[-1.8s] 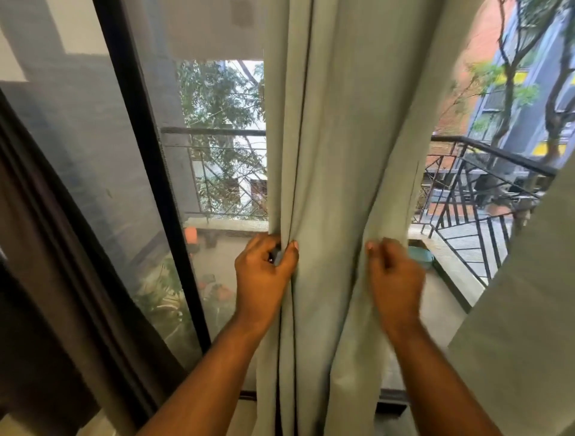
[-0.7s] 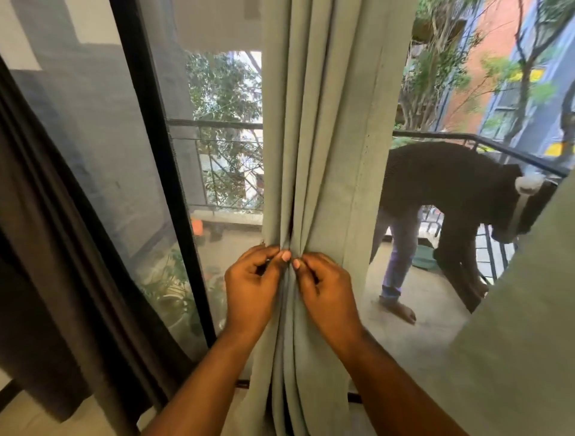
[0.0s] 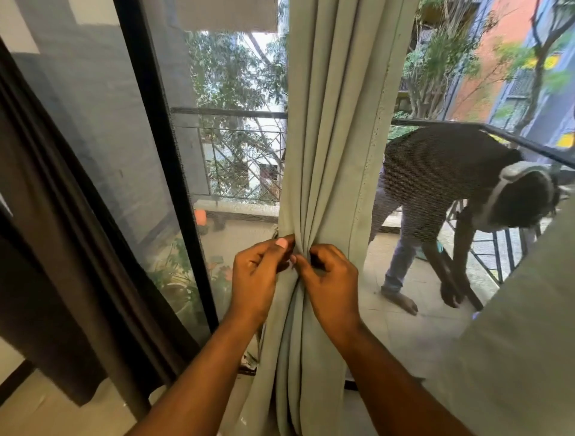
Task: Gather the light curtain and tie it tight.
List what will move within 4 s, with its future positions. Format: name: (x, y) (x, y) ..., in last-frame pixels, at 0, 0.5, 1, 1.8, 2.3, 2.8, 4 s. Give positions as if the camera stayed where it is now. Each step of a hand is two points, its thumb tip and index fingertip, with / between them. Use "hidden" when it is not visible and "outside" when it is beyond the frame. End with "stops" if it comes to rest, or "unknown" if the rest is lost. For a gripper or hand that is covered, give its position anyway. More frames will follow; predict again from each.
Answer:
light grey-green curtain: (323, 216) (322, 214) (300, 208) (291, 212) (306, 219) (312, 215) (311, 200)
left hand: (284, 240)/(299, 240) (301, 231)/(298, 227) (307, 254)/(293, 224) (289, 255)/(288, 241) (286, 238)/(289, 227) (318, 255)/(312, 229) (302, 242)/(260, 253)
right hand: (293, 254)/(298, 253) (323, 262)/(322, 238) (302, 249)/(309, 230) (281, 281)/(284, 250) (307, 267)/(305, 237) (313, 266)/(297, 251) (316, 263)/(300, 247)

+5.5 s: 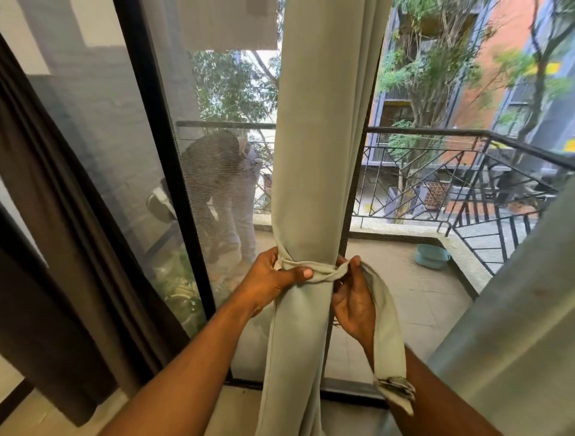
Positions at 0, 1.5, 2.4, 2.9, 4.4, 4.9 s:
light grey-green curtain: (310, 216) (306, 221) (314, 217) (310, 213) (308, 211) (326, 218)
light fabric tieback strap: (373, 288) (311, 276) (289, 263) (288, 265) (310, 258) (320, 265)
left hand: (310, 271)/(304, 253) (304, 268)/(257, 210) (271, 286)/(279, 280) (284, 250)/(272, 246) (304, 262)/(301, 251) (316, 269)/(312, 228)
right hand: (343, 255)/(325, 254) (318, 261)/(302, 241) (291, 269)/(299, 254) (288, 263)/(300, 261) (295, 281)/(294, 264) (315, 285)/(314, 283)

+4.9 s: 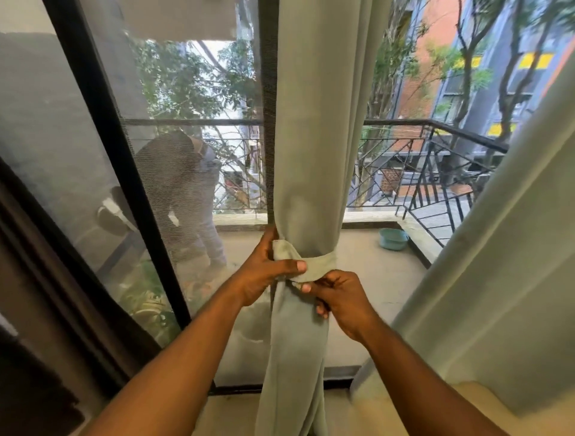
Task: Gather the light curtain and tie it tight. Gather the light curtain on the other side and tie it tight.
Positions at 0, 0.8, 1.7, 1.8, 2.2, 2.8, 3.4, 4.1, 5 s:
light grey-green curtain: (309, 216) (326, 217) hidden hidden hidden hidden hidden hidden hidden
light grey-green curtain: (503, 270) (503, 270) (503, 270) (503, 270) (503, 270) (503, 270) outside outside outside
light fabric tieback strap: (310, 264) (319, 264) (334, 254) (334, 254) (334, 254) hidden hidden hidden hidden
left hand: (304, 268)/(295, 227) (311, 288)/(315, 266) (438, 291)/(429, 288) (466, 278)/(455, 275) outside outside unknown
right hand: (304, 284)/(302, 283) (354, 287)/(358, 293) (456, 298)/(442, 269) (492, 288)/(476, 260) outside outside unknown

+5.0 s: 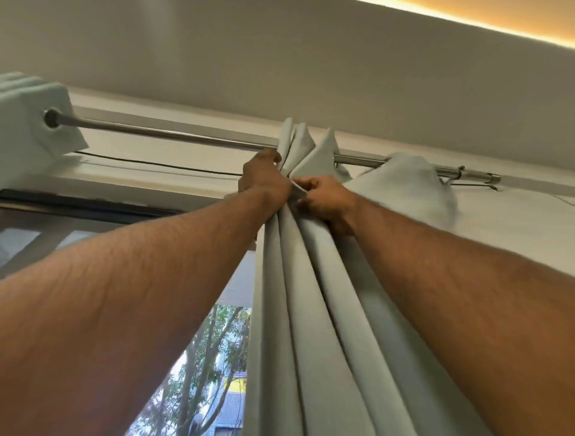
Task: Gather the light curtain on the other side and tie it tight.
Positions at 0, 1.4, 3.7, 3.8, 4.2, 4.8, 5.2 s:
light grey-green curtain: (332, 288) (397, 290) (297, 299) (299, 299) (306, 332) outside outside
left hand: (277, 179)/(280, 157) (329, 193)/(316, 158) (286, 194)/(284, 155) (274, 207)/(288, 184) (317, 260)/(290, 258) outside unknown
right hand: (302, 211)/(285, 194) (384, 212)/(379, 202) unknown

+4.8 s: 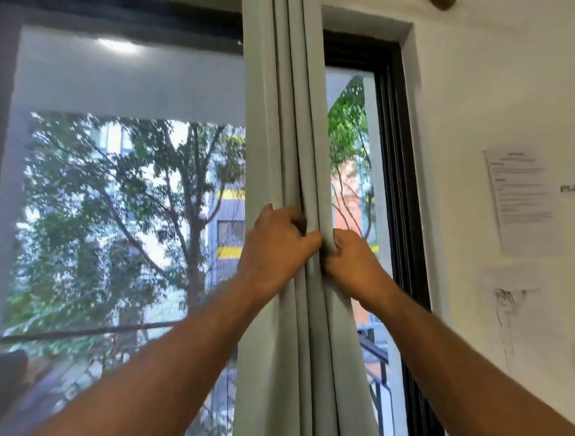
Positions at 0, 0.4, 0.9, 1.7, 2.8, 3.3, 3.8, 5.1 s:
light grey-green curtain: (292, 216) (289, 325) (301, 402) outside outside outside outside outside
left hand: (318, 230)/(308, 228) (301, 342)/(296, 335) outside outside outside outside outside outside
right hand: (321, 253)/(320, 256) (317, 348)/(316, 340) outside outside outside outside outside outside

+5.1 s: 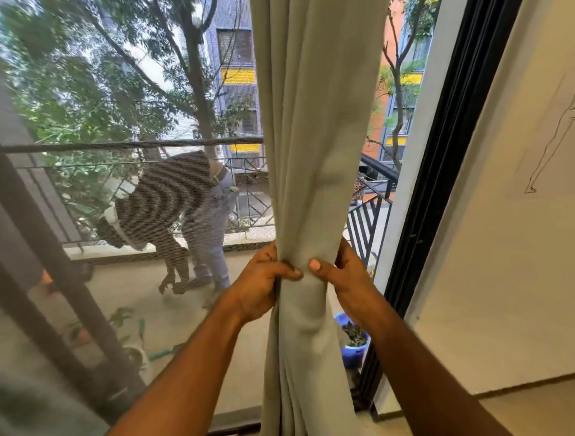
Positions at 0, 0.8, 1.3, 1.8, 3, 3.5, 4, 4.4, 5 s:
light grey-green curtain: (310, 216) (313, 224) (310, 226) (304, 226) (308, 229) (305, 230) (305, 221) (306, 214) (305, 216)
light fabric tieback strap: hidden hidden hidden hidden (327, 370) (334, 269) (314, 283) (312, 284) (290, 296)
left hand: (302, 278)/(310, 247) (312, 280)/(309, 260) (313, 284)/(306, 260) (291, 267)/(280, 249) (313, 265)/(307, 256) (305, 259)/(302, 249) (305, 265)/(298, 247) (302, 266)/(279, 239) (290, 271)/(265, 259)
right hand: (302, 265)/(311, 232) (311, 282)/(314, 249) (311, 291)/(314, 267) (289, 306)/(305, 267) (290, 306)/(294, 291) (355, 262)/(353, 262) (316, 271)/(305, 252) (308, 265)/(312, 238) (307, 276)/(307, 263)

